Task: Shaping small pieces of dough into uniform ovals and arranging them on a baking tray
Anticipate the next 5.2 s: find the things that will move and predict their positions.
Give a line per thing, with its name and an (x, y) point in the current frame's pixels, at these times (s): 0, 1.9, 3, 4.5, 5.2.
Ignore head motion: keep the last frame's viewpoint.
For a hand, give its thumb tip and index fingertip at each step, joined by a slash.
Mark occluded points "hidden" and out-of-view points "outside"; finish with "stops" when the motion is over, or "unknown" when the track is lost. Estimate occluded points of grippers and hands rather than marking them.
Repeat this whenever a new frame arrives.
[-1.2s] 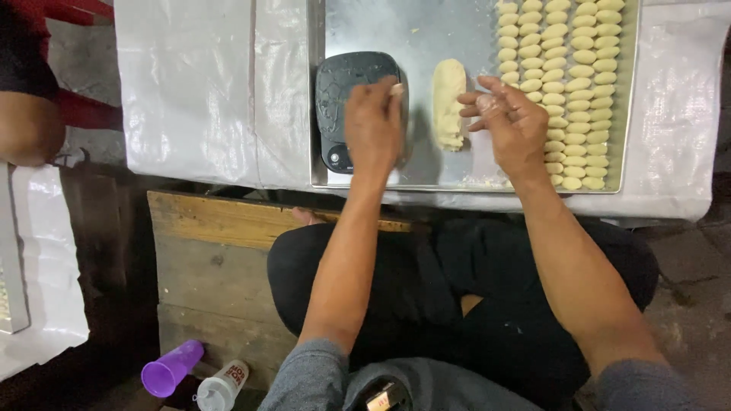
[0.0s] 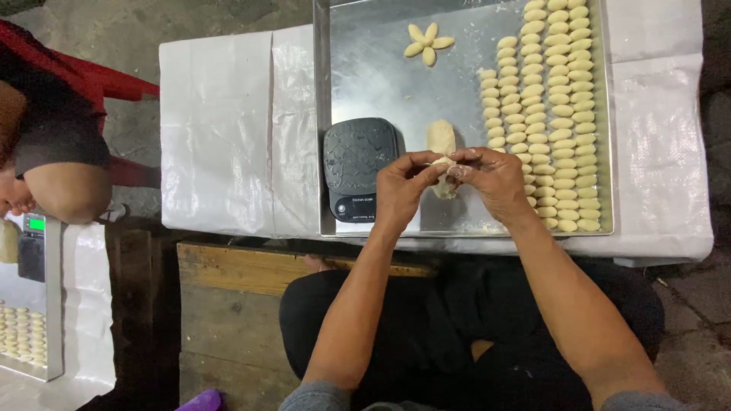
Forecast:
left hand: (446, 167)/(437, 155) (450, 182)/(479, 186) (446, 170)/(473, 181) (413, 160)/(411, 140) (443, 178)/(426, 165)
right hand: (452, 169)/(454, 154) (477, 197)/(485, 128) (450, 179)/(469, 135) (449, 193)/(467, 167) (452, 195)/(448, 190)

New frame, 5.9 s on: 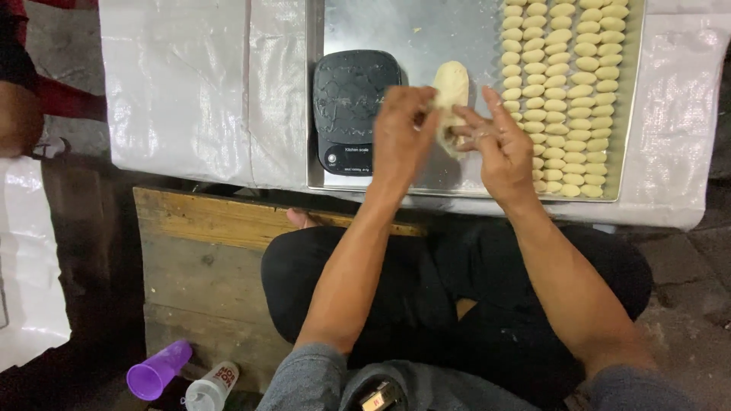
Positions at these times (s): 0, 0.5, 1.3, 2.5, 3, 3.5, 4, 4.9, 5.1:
small piece of dough: (434, 102) (373, 101) (463, 110) hidden hidden hidden hidden (422, 132) (419, 133)
left hand: (440, 111)/(435, 95) (378, 106)/(371, 93) (466, 119)/(460, 102) (445, 170)/(452, 165) (462, 124)/(473, 164) (463, 133)/(485, 128) (442, 143)/(457, 114) (397, 96)/(445, 78) (389, 99)/(435, 81)
right hand: (480, 131)/(487, 89) (468, 128)/(465, 108) (476, 117)/(474, 107) (469, 188)/(472, 99) (477, 154)/(496, 70) (492, 138)/(518, 96) (448, 143)/(479, 73) (426, 137)/(426, 117) (431, 140)/(424, 123)

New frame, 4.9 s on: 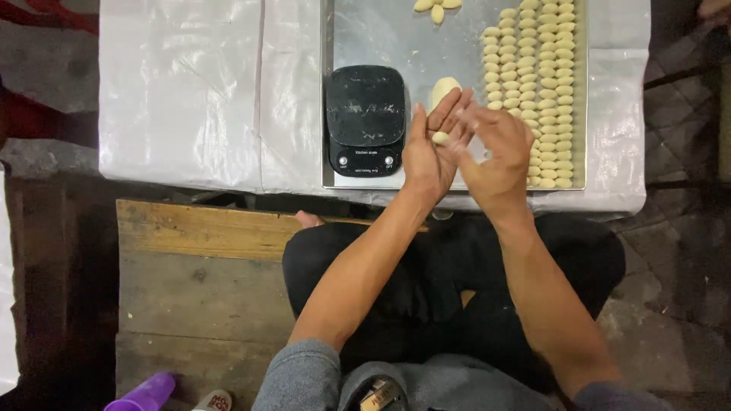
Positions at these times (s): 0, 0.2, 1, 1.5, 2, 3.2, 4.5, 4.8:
left hand: (420, 106)/(460, 92) (414, 107)/(450, 94) (408, 100)/(429, 93) (408, 102)/(407, 104) (329, 145)/(324, 144) (329, 320)/(317, 310) (345, 327)/(305, 309) (346, 327)/(298, 311)
right hand: (456, 136)/(458, 117) (453, 141)/(449, 126) (494, 21)/(489, 21) (559, 145)/(565, 131) (562, 197)/(572, 188) (545, 205)/(552, 185) (534, 196)/(543, 183) (539, 202)/(545, 185)

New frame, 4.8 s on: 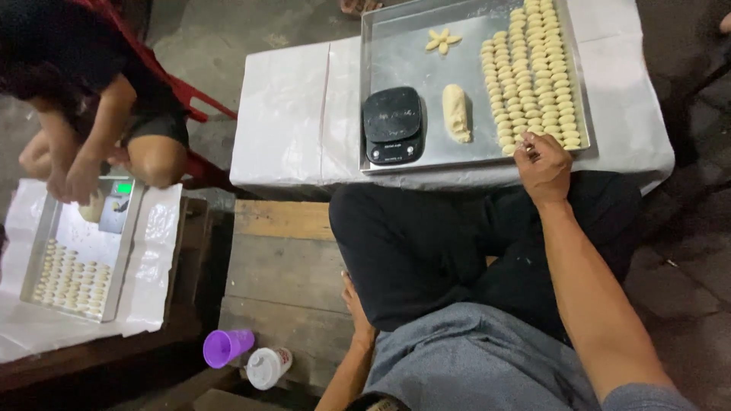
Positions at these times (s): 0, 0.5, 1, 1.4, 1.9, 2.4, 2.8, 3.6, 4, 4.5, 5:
large log of dough: (456, 113) (456, 113) (456, 113) (456, 113) (456, 113) (454, 105) (462, 119) (436, 134) (425, 120) (426, 128) (444, 111)
left hand: (381, 285)/(344, 274) (321, 219)/(296, 211) (339, 191)/(335, 185) (376, 147)/(372, 131) (386, 151)/(382, 138) (413, 127)/(408, 110) (461, 121)/(443, 88) (425, 105)/(436, 102) (404, 106)/(412, 113) (397, 94)/(418, 113) (422, 93)/(432, 108)
right hand: (522, 148)/(522, 133) (521, 143)/(521, 141) (509, 147)/(508, 142) (516, 144)/(513, 135) (438, 139)/(462, 105) (454, 118)/(464, 101) (473, 104)/(469, 108) (435, 95)/(430, 116) (414, 112)/(425, 103) (423, 112)/(427, 111) (450, 88)/(437, 94)

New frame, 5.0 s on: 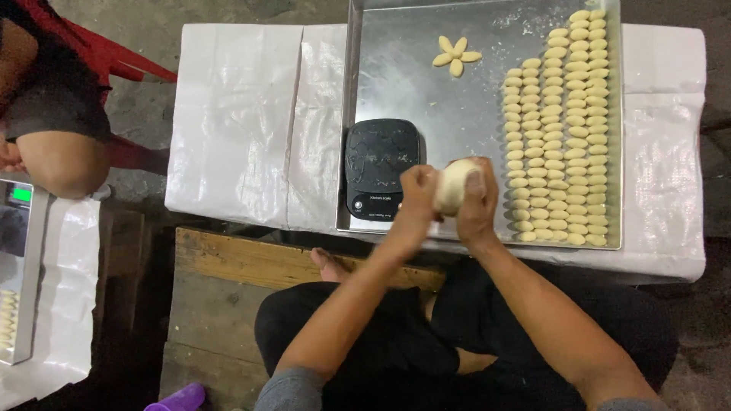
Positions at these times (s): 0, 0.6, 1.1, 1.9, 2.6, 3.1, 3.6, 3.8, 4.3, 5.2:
large log of dough: (456, 186) (439, 209) (425, 206) (430, 213) (438, 216) (451, 266) (458, 262) (426, 258) (437, 261) (449, 192)
left hand: (431, 171)/(439, 176) (441, 212)/(429, 208) (413, 189)/(425, 182) (415, 174)/(431, 199) (455, 201)/(439, 194) (448, 220)/(466, 231) (466, 274)/(461, 233) (445, 257)/(447, 233) (426, 220)/(439, 235) (445, 254)/(442, 238)
right hand: (473, 175)/(451, 171) (448, 176)/(436, 192) (457, 169)/(423, 200) (456, 179)/(424, 179) (472, 200)/(455, 207) (483, 224)/(456, 214) (479, 223)/(454, 213) (472, 238)/(431, 227) (469, 219)/(452, 222) (434, 190)/(449, 164)

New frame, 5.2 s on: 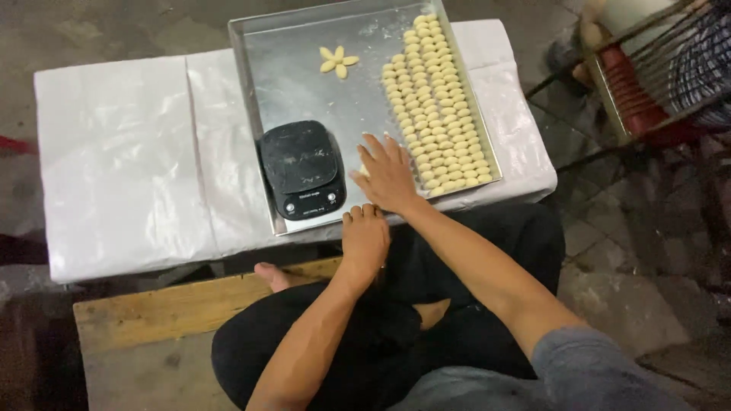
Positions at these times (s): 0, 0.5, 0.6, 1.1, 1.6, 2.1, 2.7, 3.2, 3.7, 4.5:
large log of dough: (368, 170) (361, 154) (362, 153) (371, 170) (376, 172) (363, 150) (374, 183) (378, 157) (381, 174) (388, 176)
left hand: (381, 226)/(374, 215) (376, 222)/(374, 225) (375, 222)/(374, 226) (370, 218)/(371, 222) (368, 221)/(369, 228) (370, 229)/(372, 227) (369, 217)/(371, 224) (369, 218)/(372, 224) (371, 218)/(372, 221) (383, 195)/(376, 176)
right hand: (355, 174)/(360, 148) (334, 115)/(348, 84) (334, 108)/(349, 78) (362, 178)/(362, 156) (359, 183)/(367, 150) (335, 107)/(350, 80) (378, 199)/(370, 168) (380, 166)/(376, 135) (379, 178)/(381, 156) (395, 188)/(399, 170)

